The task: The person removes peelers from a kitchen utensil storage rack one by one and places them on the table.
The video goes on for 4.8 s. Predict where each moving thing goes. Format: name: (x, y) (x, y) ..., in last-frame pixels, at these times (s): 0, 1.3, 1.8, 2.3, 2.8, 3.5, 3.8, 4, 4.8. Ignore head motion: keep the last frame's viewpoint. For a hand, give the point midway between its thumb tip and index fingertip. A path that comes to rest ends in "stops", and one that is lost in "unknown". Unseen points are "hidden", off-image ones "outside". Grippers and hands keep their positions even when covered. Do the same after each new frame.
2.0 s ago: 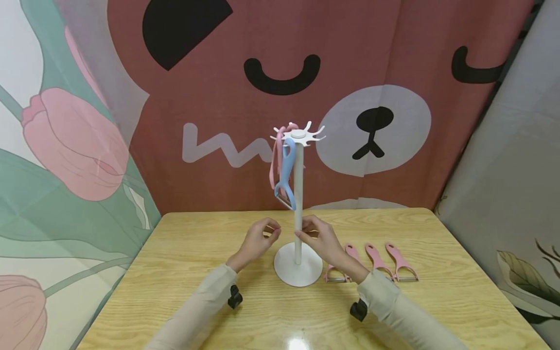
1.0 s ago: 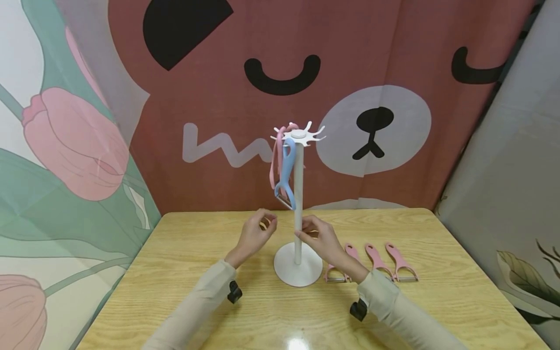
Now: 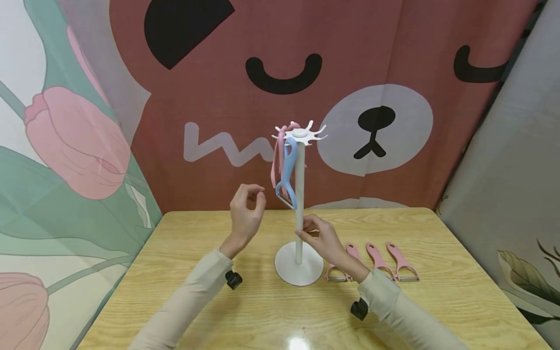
left hand: (264, 192) (277, 179) (284, 173) (288, 179) stops

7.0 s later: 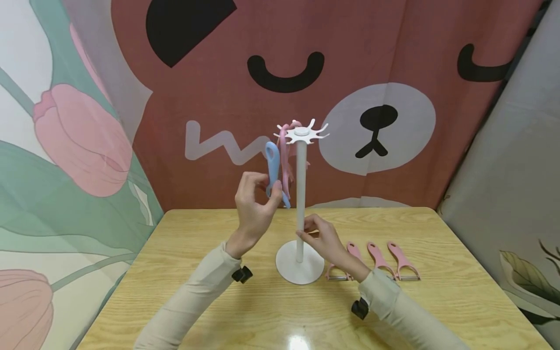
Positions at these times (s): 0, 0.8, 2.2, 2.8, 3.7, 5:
blue peeler: (273, 175) (265, 181) (263, 188) (261, 193) (263, 201) (269, 222)
left hand: (277, 182) (268, 186) (266, 194) (264, 198) (267, 207) (272, 225)

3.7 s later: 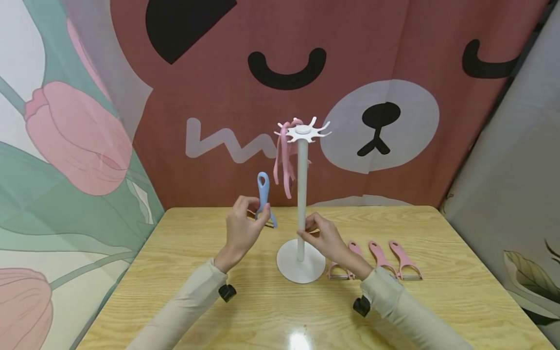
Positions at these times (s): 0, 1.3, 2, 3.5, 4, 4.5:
blue peeler: (263, 200) (269, 221) (268, 232) (264, 257) stops
left hand: (267, 207) (272, 225) (270, 238) (265, 261) stops

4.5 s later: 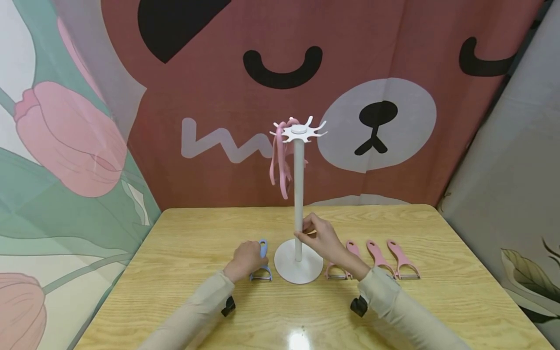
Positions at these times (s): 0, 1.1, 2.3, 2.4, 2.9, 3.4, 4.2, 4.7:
left hand: (263, 263) (263, 258) (267, 231) (267, 229) (269, 221) (266, 217) (266, 212) (266, 208)

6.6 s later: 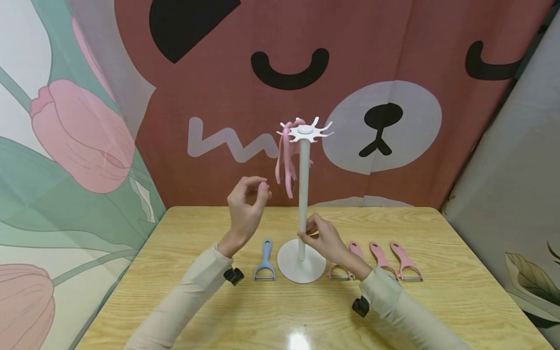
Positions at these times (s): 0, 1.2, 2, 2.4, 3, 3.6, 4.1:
left hand: (268, 183) (283, 171) (289, 167) (286, 166) stops

